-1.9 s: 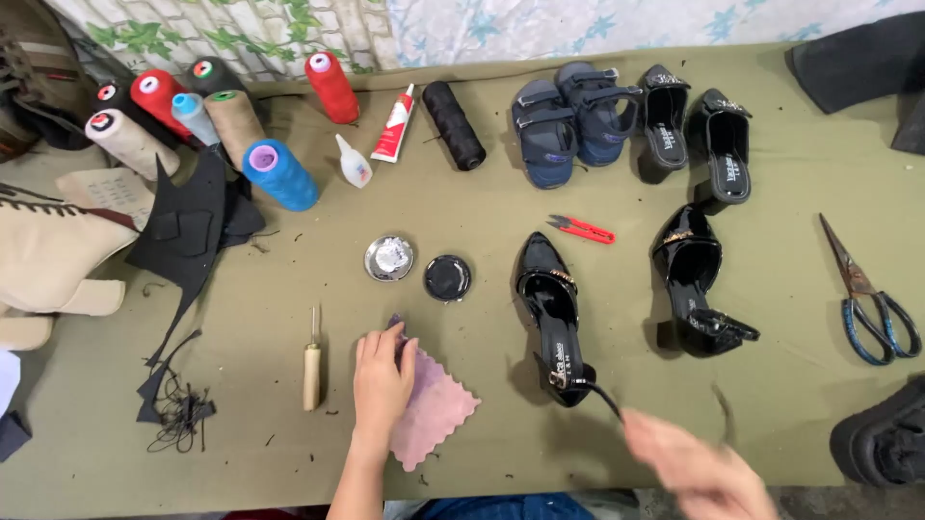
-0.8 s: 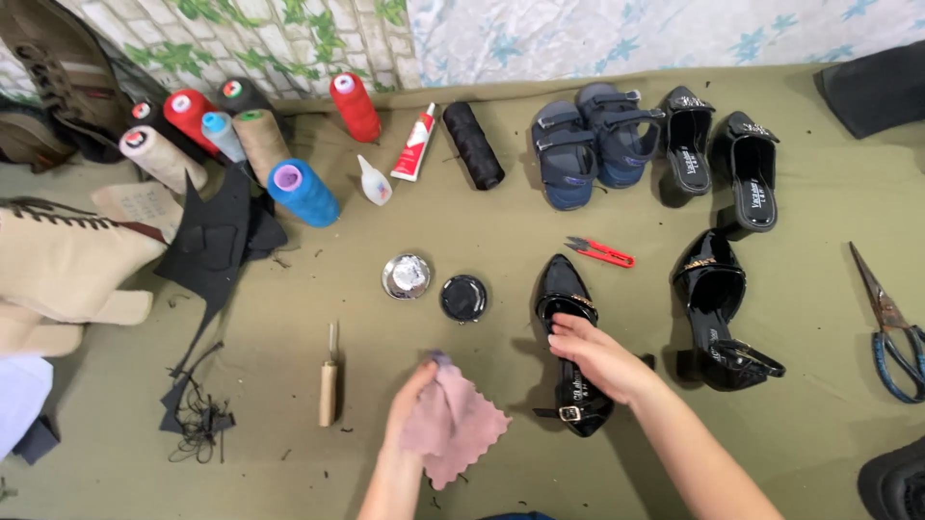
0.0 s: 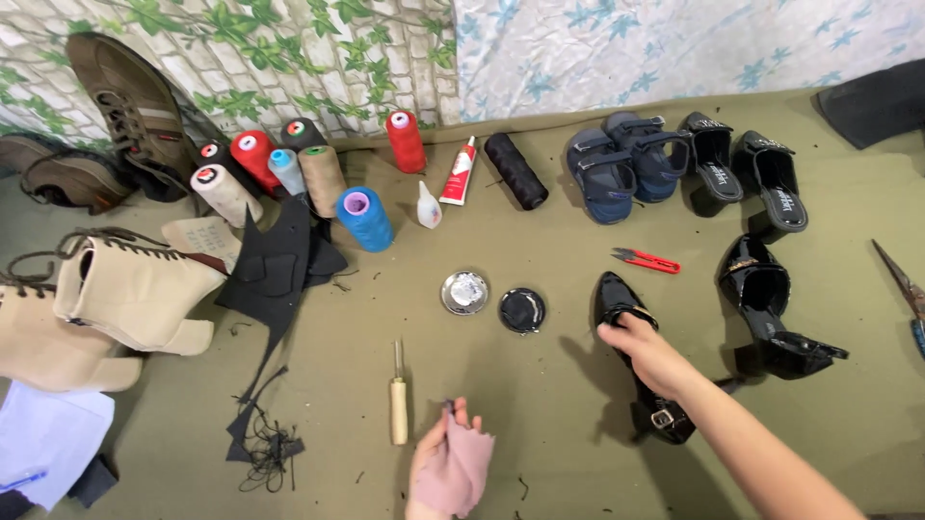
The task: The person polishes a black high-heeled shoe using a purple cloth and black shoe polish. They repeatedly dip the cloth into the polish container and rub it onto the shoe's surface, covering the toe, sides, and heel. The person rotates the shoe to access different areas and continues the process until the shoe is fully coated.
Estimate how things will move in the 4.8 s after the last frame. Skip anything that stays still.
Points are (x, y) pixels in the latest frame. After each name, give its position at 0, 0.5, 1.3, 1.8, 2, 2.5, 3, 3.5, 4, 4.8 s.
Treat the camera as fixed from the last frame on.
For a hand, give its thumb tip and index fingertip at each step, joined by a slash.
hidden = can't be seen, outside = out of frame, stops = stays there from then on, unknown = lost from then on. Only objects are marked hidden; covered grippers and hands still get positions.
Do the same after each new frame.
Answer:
black patent high-heeled shoe with ankle strap: (636, 354) (746, 396) (635, 313) (678, 333) (647, 302) (656, 313) (671, 304) (663, 310) (647, 312) (634, 316)
purple polishing cloth: (457, 465) (466, 461) (469, 442) (456, 433) (457, 404) (436, 370) (437, 366) (427, 372) (433, 367) (433, 365)
left hand: (444, 416)/(455, 408) (449, 417)/(462, 411) (446, 413)/(461, 408) (421, 387)/(438, 382) (408, 356)/(419, 356) (477, 374)/(474, 378) (482, 352)/(479, 350) (492, 367)/(487, 358) (487, 378)/(480, 377) (481, 317)/(479, 312)
right hand: (609, 326)/(608, 317) (823, 441)/(780, 373) (701, 299)/(639, 265) (729, 355)/(630, 315) (685, 314)/(629, 329) (707, 307)/(643, 297) (719, 303)/(674, 290) (712, 303)/(668, 302) (697, 312)/(656, 318) (672, 316)/(625, 312)

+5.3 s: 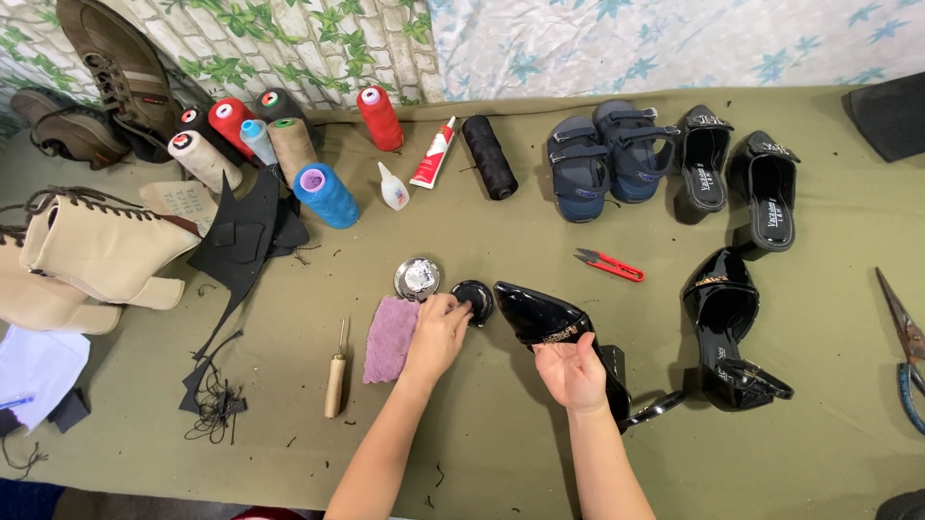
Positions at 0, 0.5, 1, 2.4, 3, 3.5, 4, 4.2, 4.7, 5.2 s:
black patent high-heeled shoe with ankle strap: (556, 326) (567, 325) (547, 358) (564, 360) (547, 363) (550, 364) (554, 352) (554, 353) (597, 338) (585, 342)
purple polishing cloth: (392, 339) (476, 335) (444, 343) (463, 366) (505, 378) (508, 368) (478, 350) (479, 355) (457, 419) (458, 379)
left hand: (468, 315)/(470, 307) (464, 318)/(467, 304) (525, 344)/(498, 376) (542, 382)/(544, 343) (503, 347)/(494, 309) (508, 357)/(511, 336) (516, 375)/(544, 364) (509, 375)/(531, 370) (432, 343)/(438, 346) (460, 315)/(467, 303)
right hand: (592, 328)/(533, 318) (602, 346)/(549, 347) (603, 376)/(513, 362) (601, 386)/(533, 414) (584, 384)/(521, 412) (591, 384)/(520, 363) (616, 374)/(518, 357) (636, 372)/(532, 334) (669, 366)/(609, 315) (652, 364)/(592, 317)

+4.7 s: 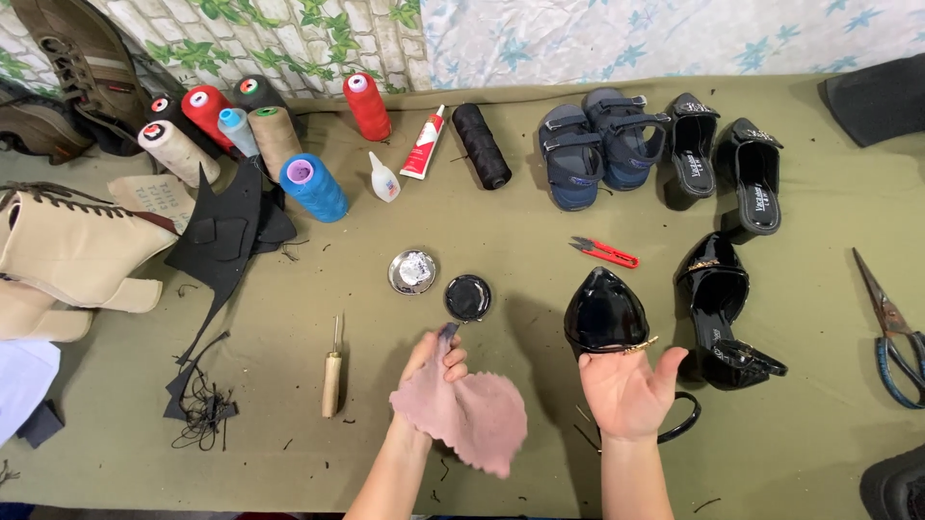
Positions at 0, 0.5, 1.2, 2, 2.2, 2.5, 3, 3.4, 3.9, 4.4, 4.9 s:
black patent high-heeled shoe with ankle strap: (608, 325) (597, 329) (573, 336) (574, 358) (575, 357) (577, 358) (587, 359) (598, 368) (592, 356) (612, 374) (611, 371)
purple polishing cloth: (465, 412) (463, 371) (507, 366) (521, 351) (524, 371) (512, 371) (518, 376) (521, 348) (526, 353) (493, 365) (530, 352)
left hand: (437, 336)/(443, 339) (462, 306)/(469, 294) (491, 329)/(502, 312) (536, 365)/(546, 336) (554, 409)/(553, 362) (566, 414)/(561, 358) (587, 426)/(561, 347) (548, 395)/(516, 302) (582, 419)/(554, 323) (597, 450)/(572, 340) (604, 441)/(573, 335)
right hand: (683, 349)/(620, 301) (666, 348)/(603, 304) (625, 344)/(560, 305) (611, 381)/(521, 335) (613, 375)/(519, 343) (608, 376)/(513, 359) (588, 363)/(523, 355) (602, 366)/(534, 333) (615, 361)/(556, 402) (618, 387)/(552, 411) (631, 388)/(559, 401)

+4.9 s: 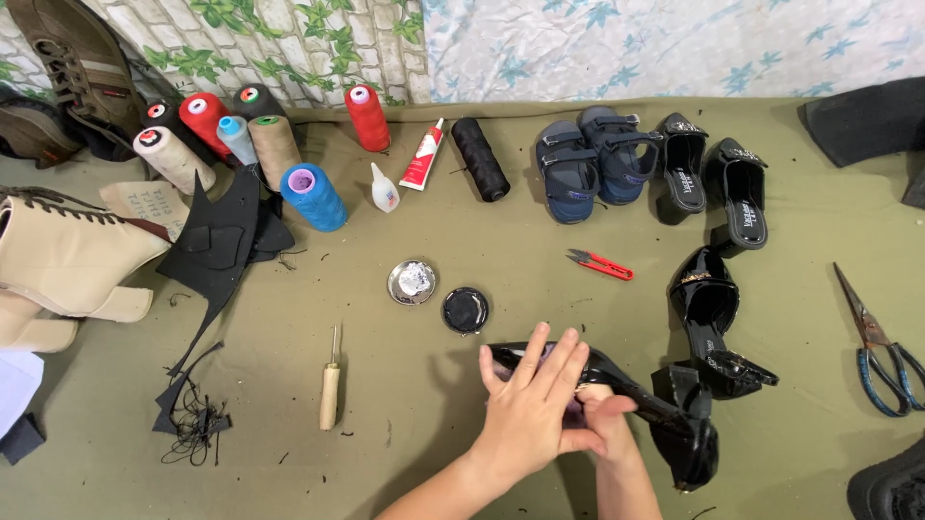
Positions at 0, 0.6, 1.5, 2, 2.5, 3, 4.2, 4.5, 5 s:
black patent high-heeled shoe with ankle strap: (614, 381) (615, 367) (585, 345) (609, 341) (609, 336) (593, 336) (569, 346) (572, 340) (604, 379)
purple polishing cloth: (538, 363) (498, 390) (535, 369) (512, 433) (416, 380) (505, 384) (505, 409) (526, 419) (534, 423)
left hand: (611, 450)/(581, 346) (605, 440)/(597, 343) (548, 373)/(534, 344) (524, 380)/(538, 367) (463, 325)/(476, 316) (509, 329)/(523, 322) (525, 318)/(528, 302) (535, 329)/(538, 321) (544, 368)/(556, 328)
right hand: (635, 398)/(563, 411) (584, 381)/(601, 409) (652, 344)/(578, 320) (684, 341)/(612, 314) (683, 335)/(607, 310) (664, 330)/(588, 308) (624, 337)/(556, 320) (609, 337)/(568, 353) (556, 389)/(572, 399)

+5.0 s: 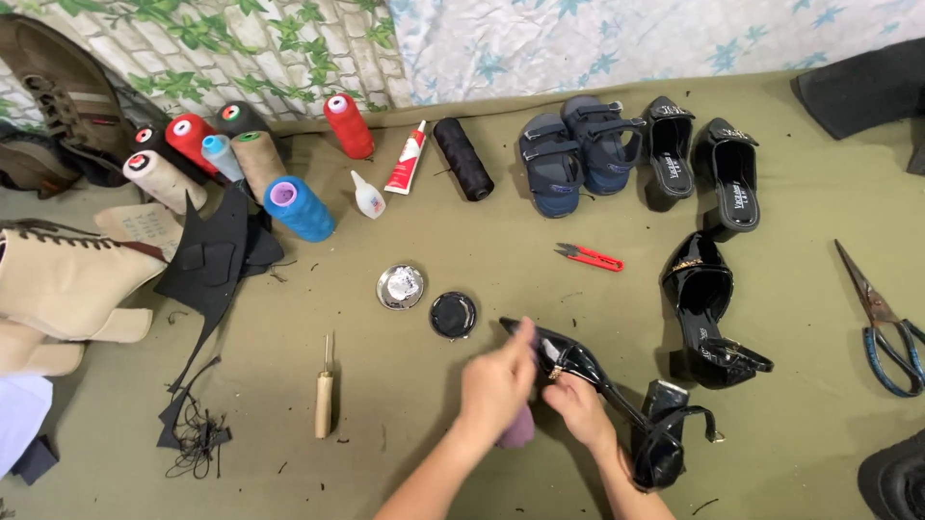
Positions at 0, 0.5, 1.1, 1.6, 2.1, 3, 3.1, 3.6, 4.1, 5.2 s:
black patent high-heeled shoe with ankle strap: (593, 376) (599, 381) (597, 379) (602, 366) (588, 361) (574, 363) (579, 367) (567, 377) (595, 380) (576, 361)
purple polishing cloth: (517, 425) (530, 410) (529, 409) (533, 412) (517, 427) (553, 398) (547, 393) (549, 414) (579, 445) (582, 435)
left hand: (525, 369)/(536, 328) (525, 362)/(534, 331) (524, 357)/(529, 325) (529, 352)/(536, 322) (527, 355)/(545, 327) (538, 375)/(548, 352) (545, 391)/(555, 366) (529, 394)/(538, 361) (562, 412)/(573, 367) (562, 386)/(579, 365)
right hand: (546, 388)/(561, 397) (543, 398)/(538, 380) (559, 393)/(581, 405) (585, 376)/(578, 391) (626, 372)/(545, 345) (670, 359)/(563, 335) (676, 360)/(566, 336) (654, 367)/(552, 348) (681, 378)/(591, 353) (658, 371)/(572, 346)

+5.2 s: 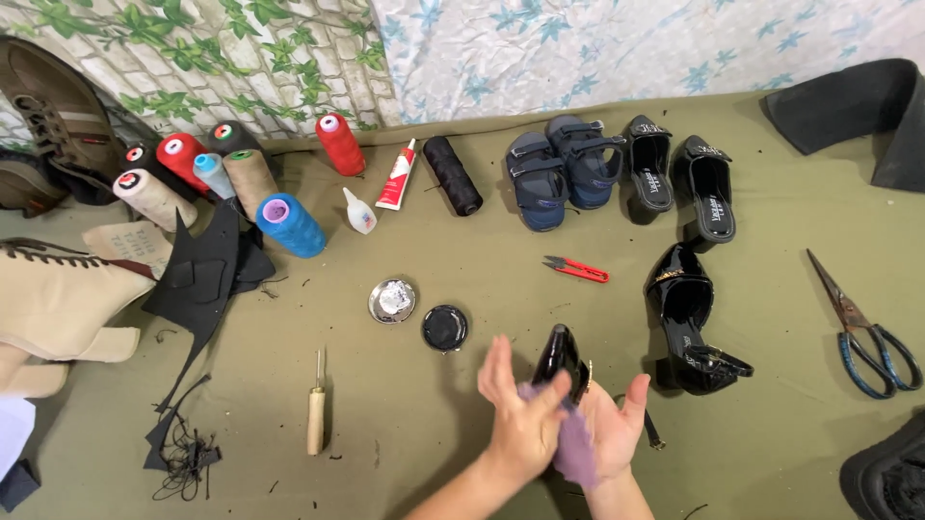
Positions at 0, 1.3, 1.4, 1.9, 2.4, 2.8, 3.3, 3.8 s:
black patent high-heeled shoe with ankle strap: (565, 368) (579, 386) (594, 385) (577, 379) (578, 374) (581, 372) (558, 368) (569, 386)
purple polishing cloth: (572, 441) (513, 340) (458, 350) (375, 418) (381, 394) (384, 393) (524, 377) (527, 403)
left hand: (552, 394)/(568, 372) (483, 298)/(485, 272) (428, 311)/(426, 296) (411, 355)/(419, 341) (441, 331)/(444, 332) (442, 330)/(446, 331) (530, 374)/(543, 374) (540, 344)/(548, 344)
right hand: (643, 377)/(561, 354) (651, 378)/(593, 363) (658, 377)/(605, 354) (642, 373)/(599, 359) (642, 372)/(610, 376) (640, 367)/(594, 344) (616, 393)/(530, 361) (576, 394)/(527, 430)

